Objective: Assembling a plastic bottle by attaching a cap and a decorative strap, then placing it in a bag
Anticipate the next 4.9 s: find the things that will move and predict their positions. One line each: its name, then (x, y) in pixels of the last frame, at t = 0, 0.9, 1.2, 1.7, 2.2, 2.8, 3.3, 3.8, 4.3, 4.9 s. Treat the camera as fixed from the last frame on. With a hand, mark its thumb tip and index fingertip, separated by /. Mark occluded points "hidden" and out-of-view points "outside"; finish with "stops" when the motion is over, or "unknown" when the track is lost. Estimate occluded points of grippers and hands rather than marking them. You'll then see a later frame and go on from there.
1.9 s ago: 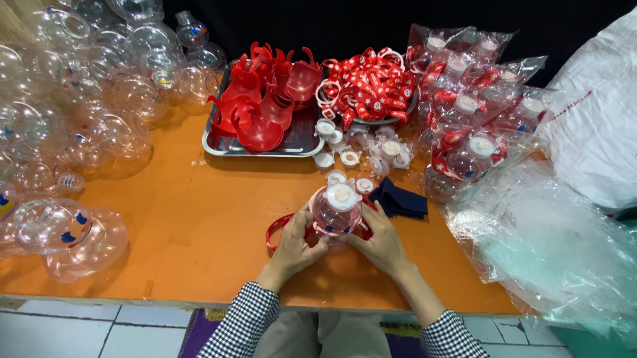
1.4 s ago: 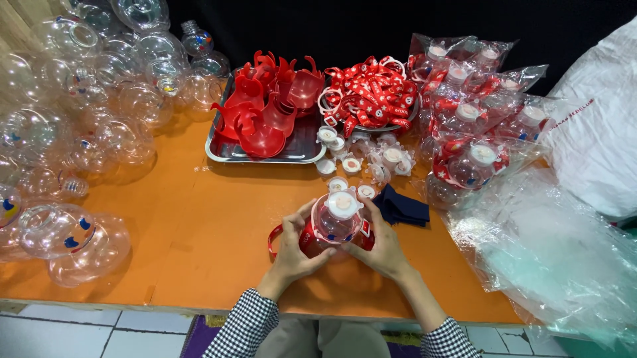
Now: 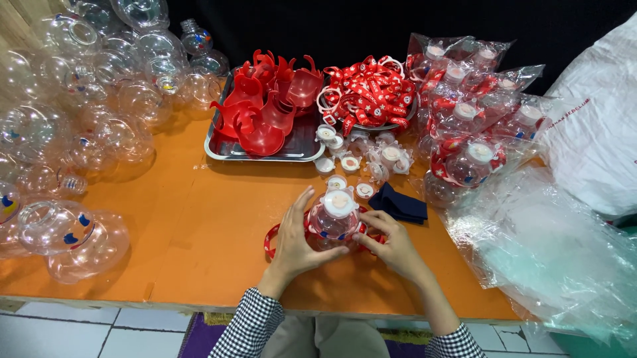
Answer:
red printed lanyard strap: (368, 231) (372, 249) (372, 251) (373, 248) (369, 255) (365, 255) (284, 238) (309, 226) stops
left hand: (346, 253)/(312, 192) (359, 238)/(328, 191) (359, 239)/(328, 192) (359, 242)/(332, 194) (362, 244)/(333, 196) (361, 245)/(333, 196) (360, 244)/(324, 191) (329, 258)/(322, 210) (323, 245)/(314, 225) (314, 248)/(305, 248)
right hand: (356, 236)/(355, 214) (368, 219)/(376, 232) (379, 230)/(389, 247) (371, 222)/(374, 242) (360, 217)/(358, 234) (364, 212)/(361, 228) (352, 227)/(367, 183) (325, 234)/(338, 196) (332, 231)/(345, 191) (322, 232)/(336, 203)

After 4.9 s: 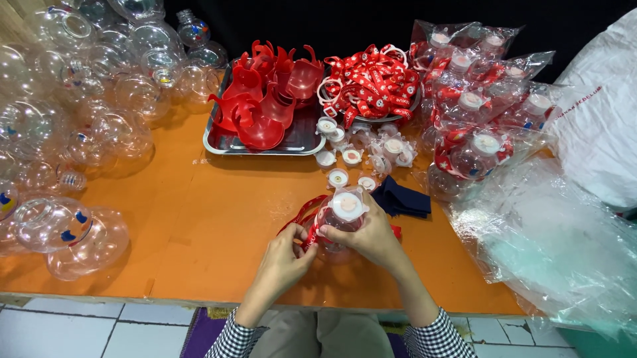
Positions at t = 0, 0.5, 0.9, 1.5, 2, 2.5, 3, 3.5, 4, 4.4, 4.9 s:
red printed lanyard strap: (307, 225) (307, 218) (300, 226) (295, 231) (299, 222) (300, 220) (306, 228) (373, 230) (365, 229) (370, 239) (369, 248)
left hand: (314, 246)/(306, 245) (313, 219)/(307, 238) (304, 232)/(298, 245) (287, 235)/(282, 248) (304, 221)/(303, 225) (310, 222)/(299, 238) (318, 247)/(311, 200) (348, 256)/(321, 195) (336, 254)/(312, 194) (347, 256)/(321, 198) (346, 258)/(326, 201)
right hand: (322, 230)/(337, 200) (320, 238)/(333, 202) (322, 239)/(336, 203) (322, 238)/(334, 202) (317, 239)/(331, 204) (315, 239)/(332, 205) (359, 231)/(336, 190) (368, 229)/(351, 197) (349, 242)/(351, 213) (359, 210)/(350, 228) (372, 218)/(372, 222)

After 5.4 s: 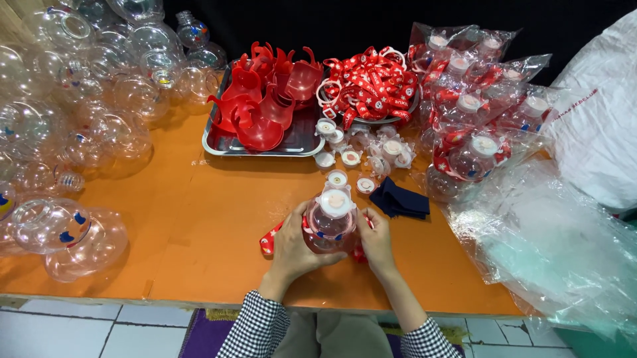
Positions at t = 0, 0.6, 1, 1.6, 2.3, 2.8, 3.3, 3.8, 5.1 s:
clear snowman bottle with white cap: (330, 223) (329, 221) (329, 224) (346, 212) (319, 209) (326, 221) (333, 244) (292, 208) (250, 167)
red printed lanyard strap: (362, 241) (358, 235) (359, 234) (301, 216) (364, 218) (364, 226) (352, 256) (344, 206) (317, 176)
left hand: (346, 258)/(313, 202) (346, 260)/(311, 203) (347, 258)/(310, 202) (343, 250)/(314, 239) (333, 250)/(285, 201) (327, 272)/(300, 203) (319, 288)/(314, 223) (291, 258)/(268, 189) (278, 199)/(226, 170)
right hand: (356, 210)/(352, 223) (364, 216)/(346, 208) (364, 215)/(347, 209) (382, 209)/(361, 218) (343, 244)/(346, 201) (362, 215)/(358, 193) (332, 211)/(327, 201) (340, 202)/(336, 199) (370, 198)/(378, 181)

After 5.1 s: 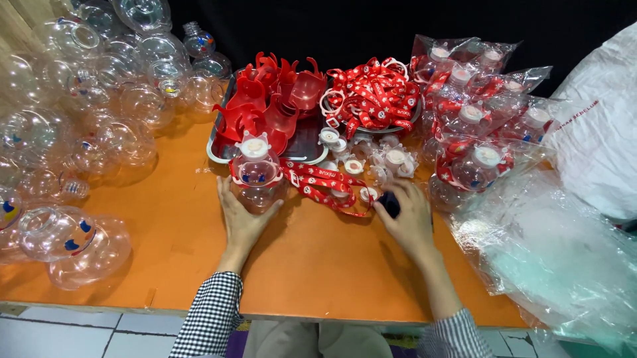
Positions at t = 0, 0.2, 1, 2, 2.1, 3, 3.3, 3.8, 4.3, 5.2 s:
clear plastic bag: hidden hidden (457, 266) (367, 270) (357, 268) (343, 268) (349, 270) (349, 270) (349, 270) (424, 278)
clear plastic bag: hidden hidden hidden hidden hidden (447, 268) (353, 277) (329, 267) (307, 263) (314, 259)
left hand: (284, 207)/(232, 178) (286, 208)/(230, 178) (283, 211)/(228, 180) (321, 268)/(319, 239) (314, 262)/(313, 236) (310, 267)/(299, 236) (308, 278)/(306, 245) (272, 236)/(277, 228) (247, 224)/(246, 228) (256, 227)/(253, 234)
right hand: (375, 206)/(383, 189) (414, 222)/(419, 219) (408, 251)/(409, 233) (345, 257)/(350, 232) (366, 242)/(368, 232) (382, 246)/(380, 234) (326, 254)/(317, 227) (400, 239)/(393, 226) (381, 273)/(383, 230) (383, 262)/(394, 243)

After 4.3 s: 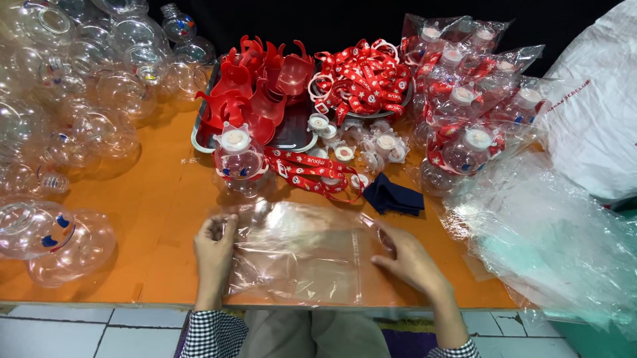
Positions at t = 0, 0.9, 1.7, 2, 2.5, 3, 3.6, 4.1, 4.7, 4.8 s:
clear plastic bag: (343, 261) (415, 266) (449, 257) (469, 258) (479, 254) stops
clear plastic bag: (297, 254) (303, 250) (305, 247) (305, 246) (305, 247) (299, 249) (283, 257) (281, 253) (278, 248) (279, 248)
left hand: (234, 216)/(234, 220) (244, 219)/(241, 226) (243, 221)/(240, 225) (243, 222)/(242, 225) (243, 222)/(242, 226) (245, 229)/(249, 223) (234, 224)/(239, 214) (269, 245)/(264, 214) (305, 248)/(306, 238) (301, 247)/(299, 237)
right hand: (372, 262)/(374, 219) (374, 251)/(385, 231) (398, 244)/(405, 221) (404, 245)/(418, 231) (409, 242)/(419, 232) (349, 245)/(351, 223) (345, 256)/(350, 241) (345, 254)/(347, 229) stops

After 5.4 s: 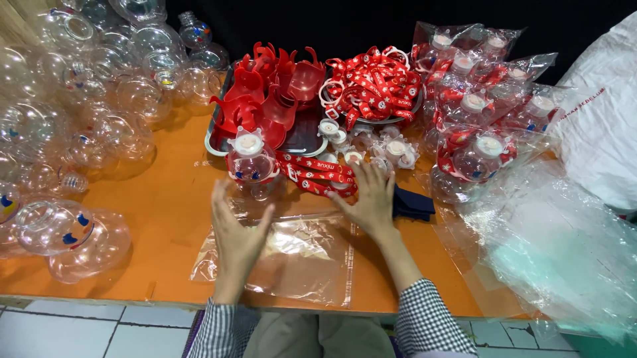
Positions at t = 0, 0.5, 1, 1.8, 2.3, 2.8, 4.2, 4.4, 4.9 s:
clear snowman bottle with white cap: (253, 169) (254, 168) (259, 163) (276, 179) (299, 193) (323, 217) (300, 204) (291, 197) (280, 190)
red printed lanyard strap: (317, 175) (317, 179) (314, 177) (333, 200) (347, 218) (366, 227) (357, 223) (346, 215) (333, 216)
left hand: (275, 209)/(229, 179) (291, 188)/(224, 168) (284, 184)/(235, 165) (291, 207)/(261, 172) (297, 222)/(289, 187) (312, 248)/(317, 202) (298, 231)/(287, 189) (295, 219)/(270, 185) (285, 208)/(260, 183)
right hand: (328, 195)/(349, 164) (336, 195)/(338, 180) (341, 189)/(340, 184) (349, 191)/(362, 206) (378, 180)/(382, 175) (341, 213)/(315, 207) (341, 199)/(355, 199) (347, 202)/(354, 187) (329, 236)/(325, 208)

